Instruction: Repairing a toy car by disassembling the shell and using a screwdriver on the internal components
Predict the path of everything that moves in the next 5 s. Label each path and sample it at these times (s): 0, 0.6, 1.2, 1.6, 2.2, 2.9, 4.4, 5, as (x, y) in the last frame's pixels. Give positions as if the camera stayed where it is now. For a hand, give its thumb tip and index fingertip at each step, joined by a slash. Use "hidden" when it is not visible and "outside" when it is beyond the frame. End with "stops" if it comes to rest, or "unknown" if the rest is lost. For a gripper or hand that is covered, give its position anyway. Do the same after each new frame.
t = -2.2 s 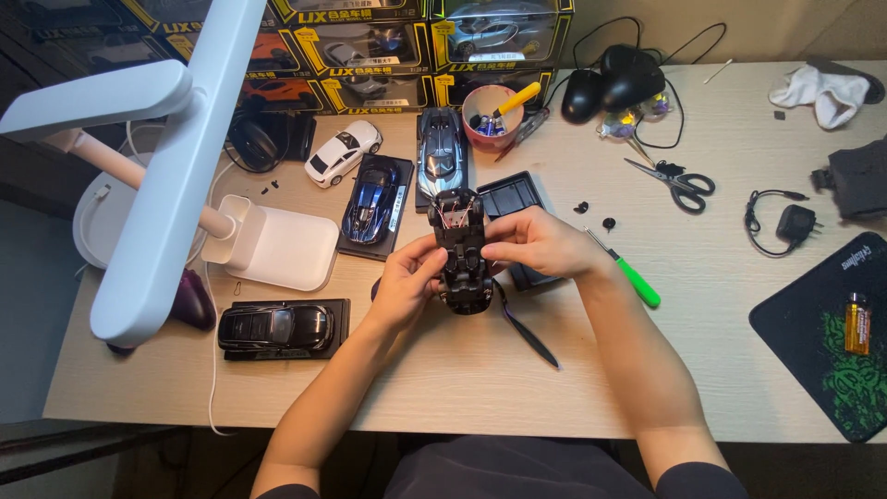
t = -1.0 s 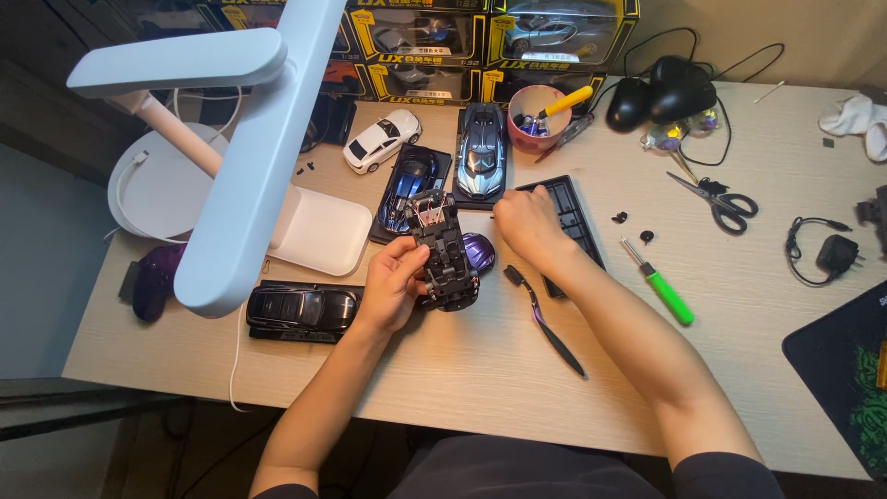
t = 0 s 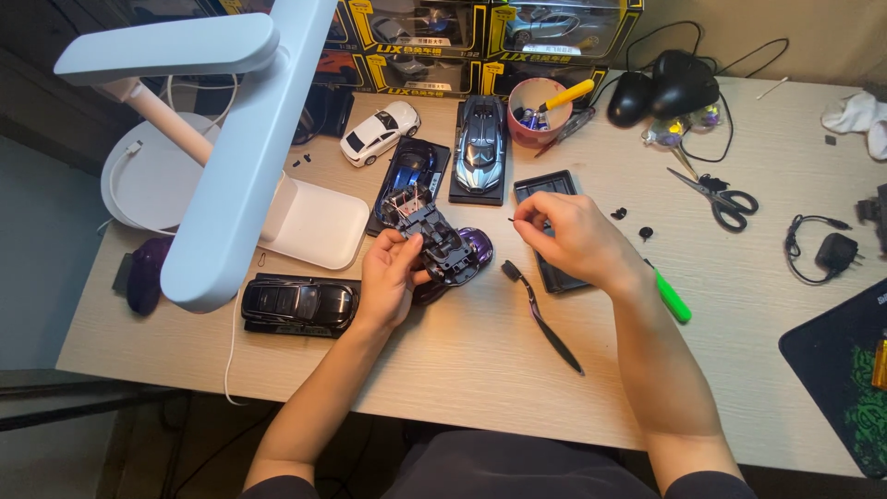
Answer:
small black plastic pin: (511, 219) hidden hidden hidden hidden hidden (471, 231) (474, 235)
left hand: (415, 240)/(411, 243) (416, 239)/(402, 240) (419, 243)/(400, 241) (422, 243)/(406, 243) (407, 235)/(398, 237) (411, 236)/(399, 237) (411, 235)/(398, 227) (423, 243)/(401, 220)
right hand: (521, 224)/(520, 221) (483, 260)/(485, 262) (484, 263)/(481, 269) (478, 264)/(489, 275) (474, 254)/(467, 256) (465, 257)/(473, 259) (486, 232)/(483, 240) (489, 234)/(486, 240)

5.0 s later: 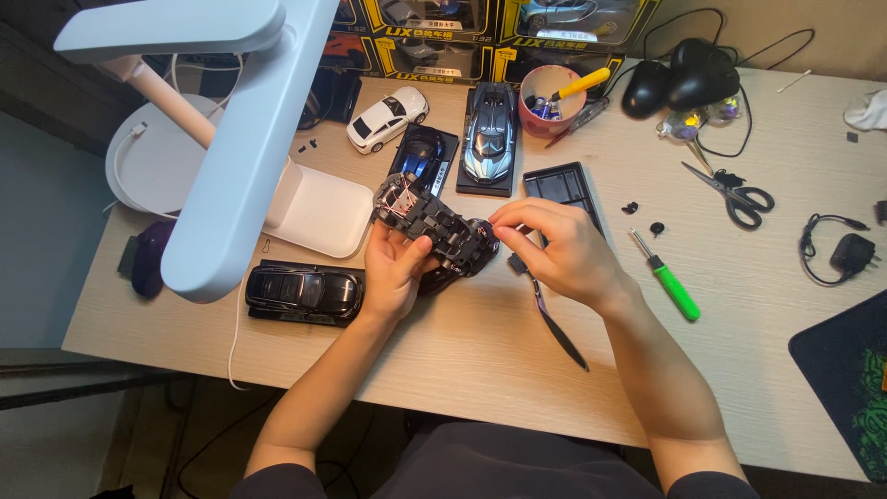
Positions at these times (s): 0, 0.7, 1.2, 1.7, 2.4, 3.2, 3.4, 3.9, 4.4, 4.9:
black toy car chassis: (434, 226) (443, 232) (474, 258) (482, 276) (485, 276) (484, 276) (485, 277) (483, 276) (470, 277) (482, 285)
left hand: (430, 233)/(408, 209) (439, 240)/(420, 214) (461, 269)/(456, 241) (469, 285)/(470, 255) (474, 288)/(475, 254) (475, 289)/(477, 253) (475, 288)/(476, 253) (471, 287)/(473, 252) (452, 271)/(456, 250) (470, 287)/(474, 259)
right hand: (498, 227)/(494, 233) (493, 238)/(491, 245) (509, 219)/(506, 226) (509, 216)/(505, 222) (498, 213)/(498, 223) (498, 213)/(498, 225) (494, 212)/(496, 227) (509, 207)/(490, 214) (545, 194)/(528, 197) (496, 224)/(485, 218)

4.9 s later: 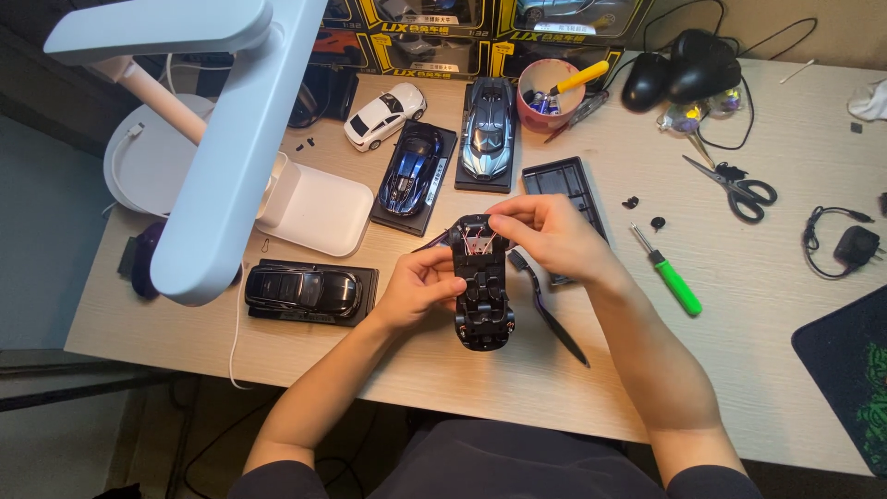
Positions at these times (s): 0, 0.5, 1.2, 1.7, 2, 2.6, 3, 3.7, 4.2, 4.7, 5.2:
black toy car chassis: (481, 281) (481, 283) (410, 227) (432, 236) (435, 239) (445, 230) (453, 247) (454, 250) (454, 251) (455, 252) (464, 245)
purple toy car shell: (438, 243) (438, 243) (438, 243) (466, 251) (479, 255) (531, 176) (465, 212) (457, 221) (462, 221) (467, 220) (479, 203)
left hand: (469, 283)/(473, 255) (468, 288)/(472, 258) (391, 220)/(397, 199) (410, 235)/(411, 220) (416, 237)/(416, 220) (428, 238)/(427, 222) (443, 245)/(440, 222) (445, 241)/(444, 213) stops
right hand: (495, 220)/(484, 215) (492, 222)/(481, 214) (520, 228)/(512, 218) (471, 283)/(464, 253) (482, 276)/(471, 238) (519, 218)/(543, 167) (463, 239)/(489, 194) (449, 246)/(476, 200) (458, 251)/(486, 208) (459, 247)/(489, 206) (481, 234)/(508, 193)

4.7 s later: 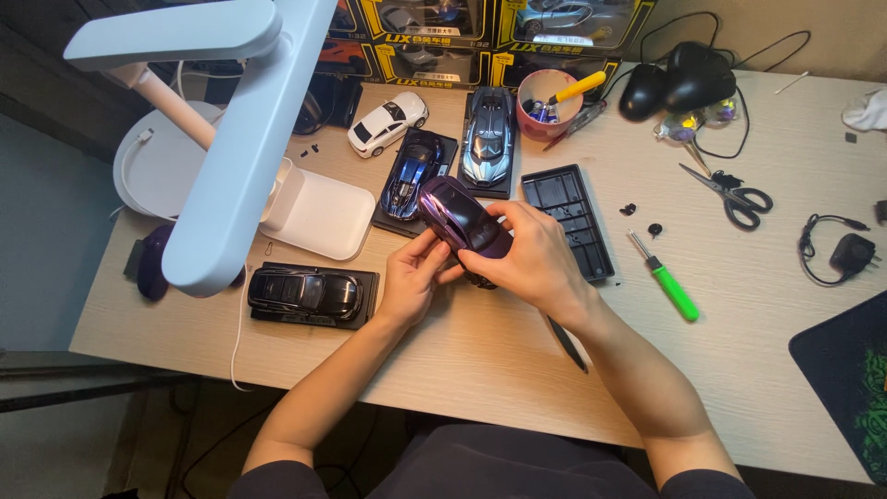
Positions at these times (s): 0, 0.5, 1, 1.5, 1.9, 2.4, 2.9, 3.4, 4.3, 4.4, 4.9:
black toy car chassis: (456, 256) (465, 250) (466, 257) (468, 313) (468, 321) (467, 313) (448, 306) (450, 283) (464, 281) stops
purple toy car shell: (464, 220) (478, 203) (543, 201) (478, 292) (477, 300) (469, 295) (443, 289) (440, 265) (452, 262) stops
left hand: (447, 244)/(446, 219) (448, 245)/(448, 219) (442, 243)/(456, 226) (460, 268)/(478, 275) (467, 277)/(481, 286) (441, 255)/(474, 267) (425, 260)/(445, 272) (436, 274)/(471, 298) (436, 275)/(478, 287) (436, 274)/(477, 287) (433, 262)/(482, 282)
right hand: (459, 251)/(489, 212) (481, 239)/(508, 199) (554, 237)/(559, 177) (503, 305)/(470, 264) (503, 312)/(465, 276) (490, 311)/(452, 269) (494, 290)/(469, 259) (492, 255)/(481, 224) (492, 235)/(478, 223) (491, 232)/(473, 220) (488, 234)/(472, 218)

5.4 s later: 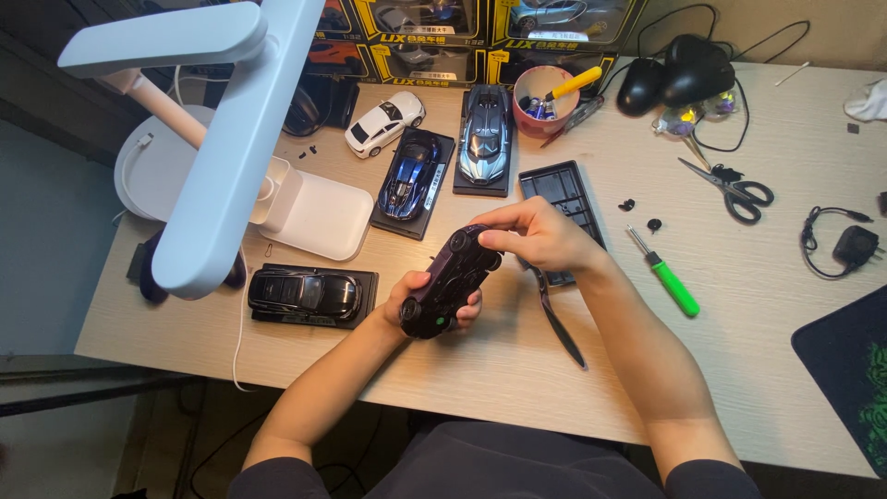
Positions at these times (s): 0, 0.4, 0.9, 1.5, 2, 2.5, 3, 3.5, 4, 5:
black toy car chassis: (452, 284) (455, 286) (467, 286) (468, 291) (465, 272) (464, 268) stops
purple toy car shell: (438, 269) (440, 274) (454, 272) (454, 278) hidden hidden hidden hidden hidden hidden
left hand: (421, 272)/(474, 294) (428, 284)/(475, 297) (441, 280)/(493, 290) (467, 296)/(499, 289) (462, 271)/(493, 263) (460, 262)/(489, 263) (457, 256)/(486, 251) (454, 248)/(488, 256) (422, 230)/(479, 249) (428, 233)/(482, 251)
right hand: (481, 239)/(462, 226) (478, 242)/(459, 230) (491, 259)/(472, 234) (489, 258)/(473, 232) (689, 202)/(680, 192) (661, 229)/(673, 221) (627, 246)/(626, 248) (624, 273)/(625, 283) (629, 280)/(627, 292) (643, 282)/(634, 292)

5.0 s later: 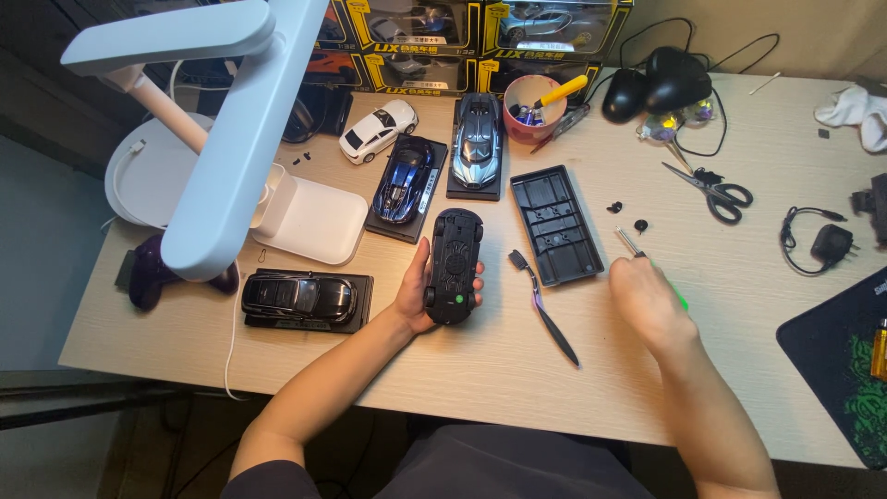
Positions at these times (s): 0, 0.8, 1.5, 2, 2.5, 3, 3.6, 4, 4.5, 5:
tiny dark screw: hidden hidden (491, 219) (473, 223) (468, 223) hidden hidden hidden hidden hidden
left hand: (423, 236)/(477, 255) (458, 259)/(490, 275) (449, 252)/(485, 272) (449, 250)/(487, 273) (450, 249)/(488, 273) (449, 250)/(488, 276) (444, 242)/(488, 267) (441, 243)/(486, 246) (436, 239)/(484, 242) (433, 235)/(480, 252)
right hand: (633, 282)/(625, 293) (531, 247)/(525, 246) (491, 212)/(490, 212) (480, 219)/(480, 218) (472, 219)/(476, 218) (473, 222)/(477, 215) (593, 222)/(594, 229) (639, 240)/(641, 246) (617, 255)/(611, 248) (590, 283)/(578, 269)

